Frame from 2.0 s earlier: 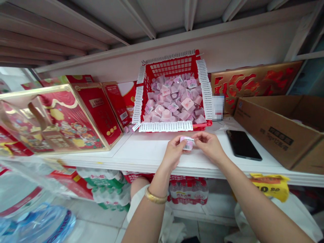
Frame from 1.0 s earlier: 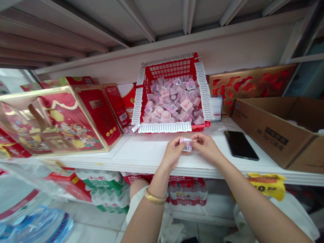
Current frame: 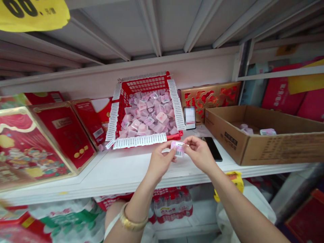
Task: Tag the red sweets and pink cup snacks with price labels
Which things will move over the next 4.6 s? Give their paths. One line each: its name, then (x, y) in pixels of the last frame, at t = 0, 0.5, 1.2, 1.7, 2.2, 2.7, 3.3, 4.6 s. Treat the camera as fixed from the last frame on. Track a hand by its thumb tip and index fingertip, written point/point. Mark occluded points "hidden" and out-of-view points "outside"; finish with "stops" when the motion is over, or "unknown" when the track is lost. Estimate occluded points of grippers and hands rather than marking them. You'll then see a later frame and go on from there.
pink jelly cup: (178, 149) (253, 116) hidden hidden hidden hidden hidden hidden
pink jelly cup: hidden hidden hidden (154, 124) (161, 153) (158, 154) (158, 154) (160, 156)
left hand: (178, 148)/(177, 142) (246, 115)/(243, 107) (159, 126)/(156, 125) (159, 125)/(156, 122) (157, 148)/(159, 149) (160, 151)/(157, 151) (160, 150)/(160, 150) (160, 154)/(162, 150)
right hand: (181, 147)/(184, 146) (257, 110)/(259, 110) (172, 140)/(170, 140) (167, 139)/(165, 137) (164, 152)/(165, 149) (167, 143)/(168, 143) (164, 141)/(167, 140) (165, 151)/(164, 152)

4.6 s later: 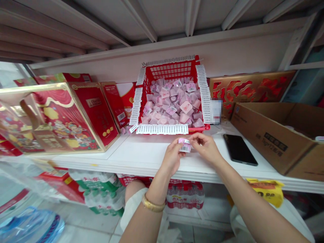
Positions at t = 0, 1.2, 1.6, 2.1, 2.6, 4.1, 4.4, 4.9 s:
pink jelly cup: (185, 146) (188, 147) (188, 147) (211, 143) outside hidden hidden hidden
peach-pink jelly cup: hidden hidden hidden hidden hidden (153, 119) (178, 131) (193, 143)
left hand: (185, 144)/(186, 140) (185, 146)/(189, 143) (185, 146)/(189, 142) (209, 143)/(205, 136) (312, 124)/(309, 108) (159, 118)/(159, 113) (176, 136)/(175, 130) (193, 143)/(194, 136)
right hand: (190, 142)/(189, 143) (190, 143)/(192, 143) (191, 145)/(192, 143) (214, 140)/(218, 141) outside (188, 127)/(186, 126) (190, 128)/(188, 128) (207, 137)/(207, 138)

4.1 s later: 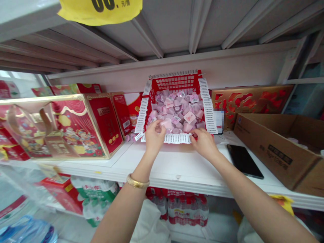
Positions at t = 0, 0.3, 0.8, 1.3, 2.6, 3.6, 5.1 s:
peach-pink jelly cup: (159, 128) (183, 141) (197, 152) (200, 156) (197, 156) (323, 128) hidden
white price label strip: hidden hidden (206, 147) (200, 151) (198, 151) outside hidden
left hand: (165, 127)/(164, 122) (181, 146)/(180, 139) (198, 152)/(199, 146) (201, 155)/(201, 149) (197, 156)/(200, 148) (272, 150)/(279, 146) (170, 123)/(173, 122)
right hand: (192, 136)/(190, 135) (194, 137)/(193, 137) (211, 147)/(212, 148) (207, 150)/(207, 150) (204, 153)/(204, 154) outside (190, 134)/(188, 135)

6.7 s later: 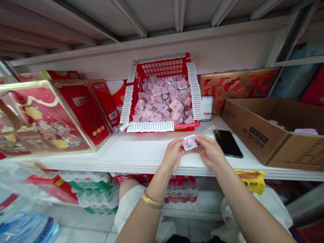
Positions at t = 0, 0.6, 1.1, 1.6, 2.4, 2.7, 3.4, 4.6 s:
pink jelly cup: (190, 142) (189, 145) (189, 145) (190, 145) (251, 122) hidden hidden hidden
white price label strip: (190, 137) (188, 138) (189, 139) (190, 139) (260, 118) hidden hidden hidden
left hand: (186, 139)/(189, 137) (189, 140)/(190, 139) (189, 141)/(191, 139) (189, 141)/(191, 139) (248, 123)/(245, 115) (295, 113)/(302, 95) (148, 111)/(148, 106) (167, 132)/(169, 129)
right hand: (195, 136)/(195, 137) (193, 138)/(194, 136) (191, 139)/(195, 141) (192, 139)/(196, 141) (263, 121)/(267, 123) unknown

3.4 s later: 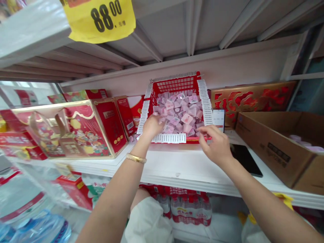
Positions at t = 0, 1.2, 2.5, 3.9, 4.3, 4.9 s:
peach-pink jelly cup: hidden (187, 144) (201, 156) (201, 159) (201, 159) (207, 157)
white price label strip: hidden hidden (201, 150) (201, 154) (201, 154) (207, 151)
left hand: (162, 123)/(163, 118) (181, 143)/(183, 141) (201, 154)/(202, 150) (201, 157)/(203, 153) (203, 158)/(204, 153) (209, 155)/(209, 149)
right hand: (202, 135)/(197, 132) (196, 140)/(195, 141) (209, 151)/(208, 150) (203, 155)/(205, 154) (203, 156)/(206, 154) (211, 151)/(213, 152)

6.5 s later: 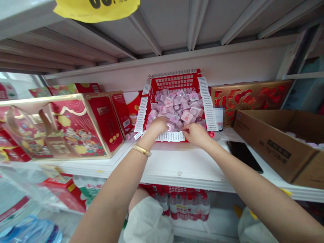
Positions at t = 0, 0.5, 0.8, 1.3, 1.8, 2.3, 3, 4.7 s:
pink jelly cup: hidden (163, 113) (166, 126) (181, 148) (203, 152) (203, 153) (203, 154) hidden
white price label strip: hidden hidden hidden (191, 133) (204, 148) (203, 148) (203, 149) hidden
left hand: (166, 128)/(169, 124) (162, 117)/(162, 115) (167, 127)/(160, 127) (184, 147)/(179, 140) (202, 152)/(202, 144) (204, 149)/(203, 147) (204, 150)/(203, 147) (275, 127)/(281, 111)
right hand: (185, 132)/(181, 133) (185, 132)/(182, 133) (186, 133)/(184, 134) (194, 133)/(194, 134) (212, 147)/(212, 148) (211, 148)/(210, 150) (208, 149)/(207, 151) unknown

